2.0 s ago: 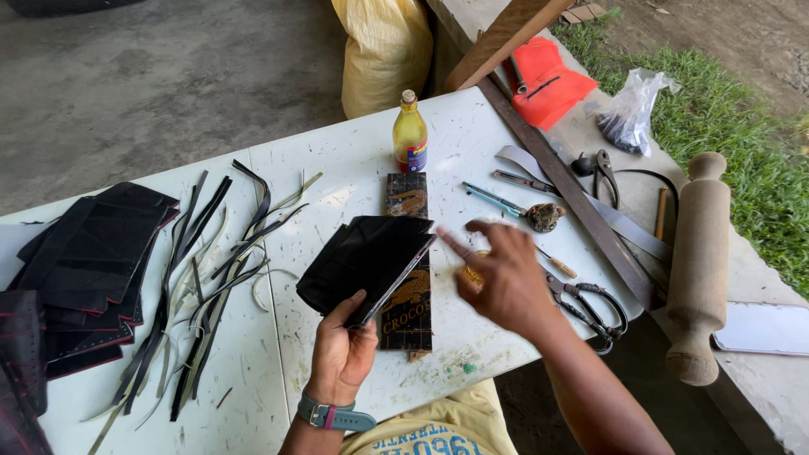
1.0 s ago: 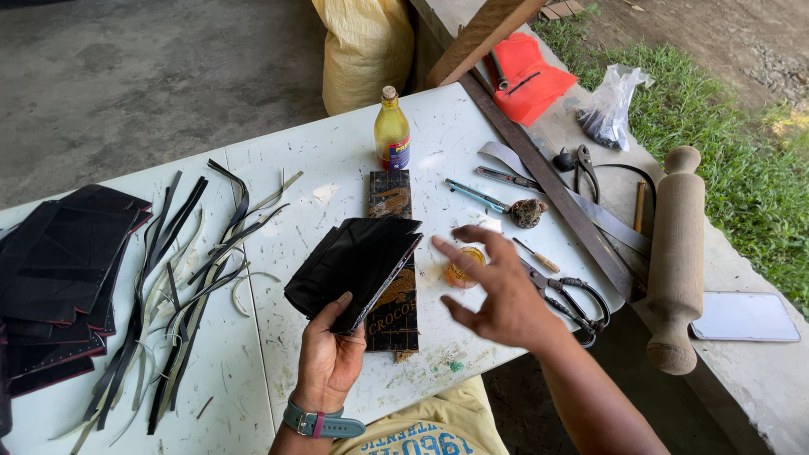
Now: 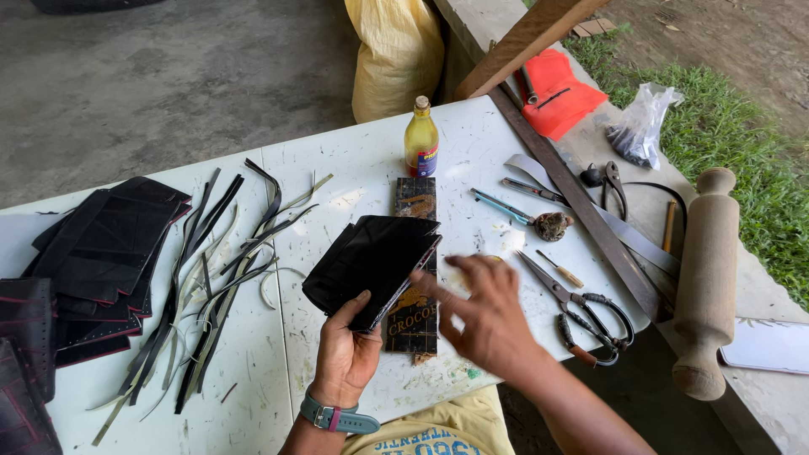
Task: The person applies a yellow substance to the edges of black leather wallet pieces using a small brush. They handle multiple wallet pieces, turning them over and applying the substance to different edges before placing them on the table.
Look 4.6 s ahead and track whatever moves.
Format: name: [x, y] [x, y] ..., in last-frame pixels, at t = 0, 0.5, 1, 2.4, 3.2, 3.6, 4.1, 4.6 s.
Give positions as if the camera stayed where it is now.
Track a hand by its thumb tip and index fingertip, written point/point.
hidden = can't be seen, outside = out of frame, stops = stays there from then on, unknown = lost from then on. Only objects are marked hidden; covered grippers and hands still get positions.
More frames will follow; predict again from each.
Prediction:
black leather zippered wallet piece: [372, 268] [371, 272] [374, 272] [381, 262] [379, 268] [318, 248] [347, 259] [362, 258]
left hand: [359, 296]/[363, 292] [357, 297]/[362, 292] [362, 297]/[366, 294] [377, 284]/[382, 285] [360, 294]/[364, 293] [323, 305]/[314, 271] [336, 295]/[330, 269] [340, 270]/[343, 254]
right hand: [445, 307]/[412, 275] [480, 305]/[484, 278] [499, 327]/[485, 287] [436, 359]/[402, 326] [477, 293]/[451, 256] [494, 308]/[486, 272] [500, 311]/[491, 274] [525, 284]/[529, 248]

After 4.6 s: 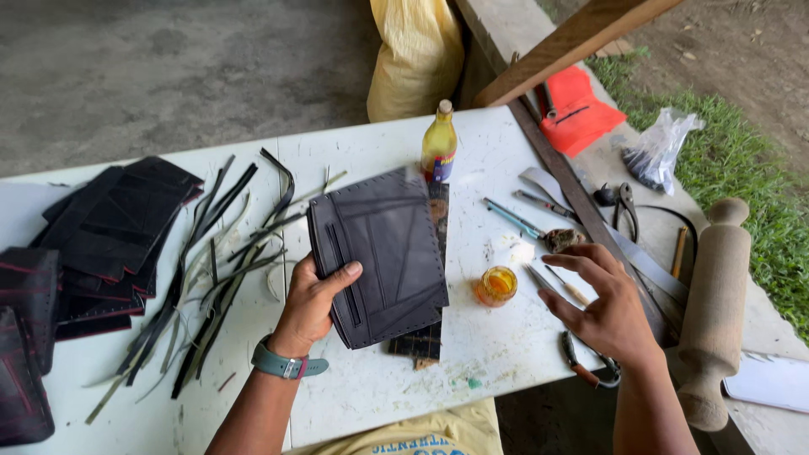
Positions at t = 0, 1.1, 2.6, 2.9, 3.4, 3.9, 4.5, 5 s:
black leather zippered wallet piece: [378, 255] [382, 346] [369, 346] [371, 312] [361, 338] [378, 362] [373, 352] [364, 343]
left hand: [355, 266]/[359, 250] [380, 316]/[418, 283] [361, 306]/[393, 266] [351, 295]/[370, 256] [358, 309]/[378, 295] [377, 331]/[409, 314] [370, 316]/[396, 297] [360, 305]/[388, 287]
right hand: [540, 296]/[547, 261] [514, 274]/[455, 255] [490, 339]/[475, 297] [508, 314]/[511, 281] [490, 311]/[497, 284] [502, 319]/[473, 283] [499, 344]/[472, 312] [506, 368]/[487, 332]

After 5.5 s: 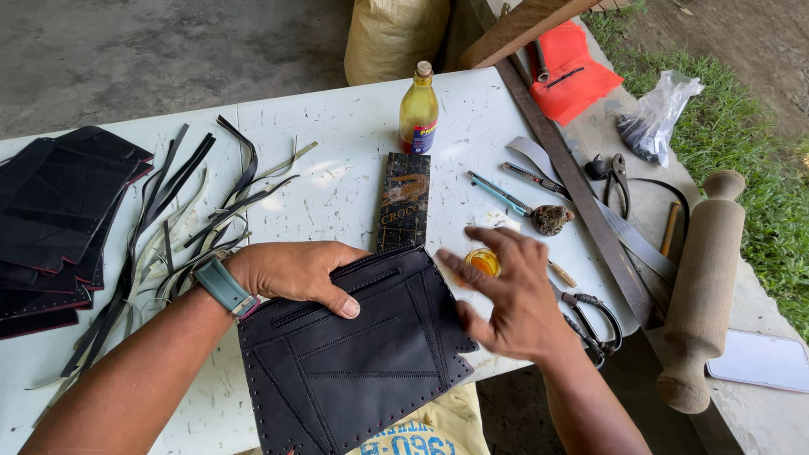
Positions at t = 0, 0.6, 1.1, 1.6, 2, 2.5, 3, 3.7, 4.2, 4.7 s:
black leather zippered wallet piece: [353, 354] [345, 334] [347, 306] [347, 308] [373, 330] [374, 329] [375, 328] [368, 330] [361, 327] [357, 327]
left hand: [354, 318]/[384, 291] [339, 297]/[369, 267] [328, 297]/[339, 246] [325, 293]/[337, 259] [348, 313]/[358, 276] [351, 312]/[360, 272] [354, 313]/[364, 272] [345, 312]/[354, 277] [336, 310]/[346, 282] [332, 312]/[341, 282]
right hand: [462, 305]/[443, 254] [490, 334]/[463, 290] [480, 303]/[482, 263] [495, 308]/[496, 279] [519, 334]/[486, 266] [506, 324]/[478, 260] [494, 317]/[469, 273] [502, 305]/[481, 268] [506, 299]/[491, 264] [485, 303]/[464, 267]

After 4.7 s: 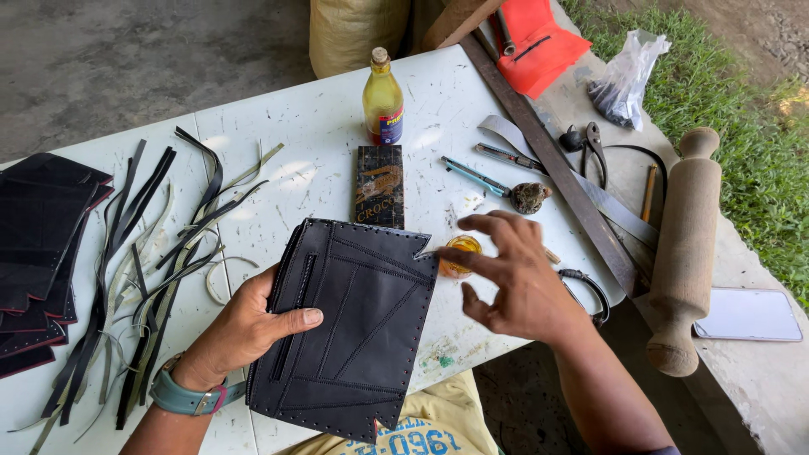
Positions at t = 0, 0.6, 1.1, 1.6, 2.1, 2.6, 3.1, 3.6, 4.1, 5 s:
black leather zippered wallet piece: [341, 327] [346, 300] [345, 306] [363, 324] [359, 315] [312, 278] [359, 317] [347, 298] [316, 273] [316, 270]
left hand: [314, 314]/[322, 282] [325, 320]/[330, 300] [317, 322]/[323, 299] [333, 336]/[339, 320] [330, 332]/[336, 318] [287, 326]/[293, 276] [330, 338]/[338, 322] [323, 326]/[325, 306] [296, 304]/[292, 274] [311, 319]/[312, 299]
right hand: [468, 291]/[443, 257] [465, 284]/[464, 253] [492, 297]/[477, 263] [477, 295]/[436, 225] [462, 309]/[428, 253] [483, 281]/[477, 254] [477, 307]/[439, 248] [461, 325]/[421, 266] [461, 345]/[437, 302] [502, 313]/[478, 276]

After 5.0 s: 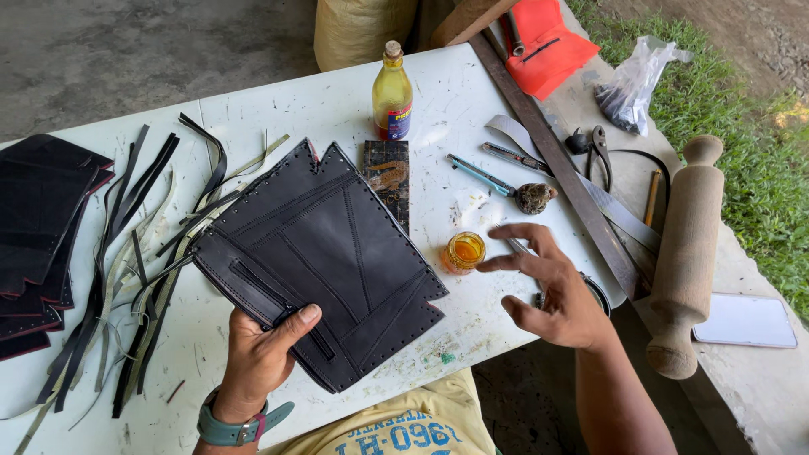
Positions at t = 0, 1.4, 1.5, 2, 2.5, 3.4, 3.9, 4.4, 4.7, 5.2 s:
black leather zippered wallet piece: [319, 263] [289, 249] [289, 250] [296, 252] [293, 248] [296, 248] [290, 239] [297, 232] [300, 234] [291, 223]
left hand: [313, 312]/[314, 293] [308, 311]/[305, 305] [309, 311]/[306, 305] [316, 310]/[309, 298] [305, 299]/[299, 283] [303, 300]/[299, 287] [301, 286]/[287, 272] [306, 281]/[294, 270] [308, 280]/[293, 265] [308, 274]/[300, 262]
right hand: [505, 311]/[482, 274] [448, 333]/[432, 248] [450, 335]/[430, 250] [451, 311]/[425, 263] [481, 275]/[475, 251] [471, 303]/[430, 278] [441, 322]/[430, 251] [433, 318]/[422, 256] [442, 299]/[426, 250] [475, 270]/[474, 250]

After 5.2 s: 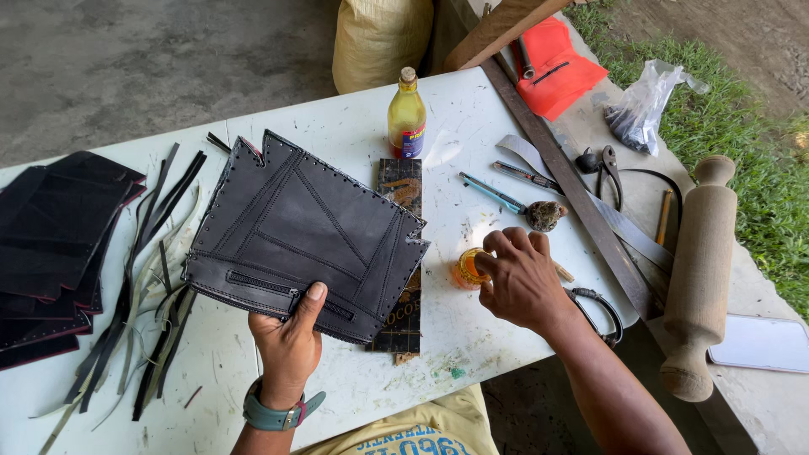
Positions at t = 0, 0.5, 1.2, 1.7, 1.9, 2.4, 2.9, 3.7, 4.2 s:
black leather zippered wallet piece: [303, 240] [313, 242] [325, 230] [332, 227] [332, 227] [311, 231] [306, 226] [402, 305] [403, 288]
left hand: [320, 288]/[312, 277] [325, 287]/[309, 274] [336, 273]/[317, 256] [339, 270]/[326, 266] [340, 268]/[327, 264] [316, 273]/[307, 257] [306, 278]/[299, 264] [386, 371]/[388, 366] [385, 314]/[383, 281]
right hand: [483, 284]/[482, 264] [455, 339]/[445, 248] [432, 350]/[400, 311] [454, 323]/[418, 295] [433, 347]/[401, 328] [464, 348]/[463, 300] [496, 318]/[539, 255] [459, 293]/[424, 201] [456, 286]/[441, 181]

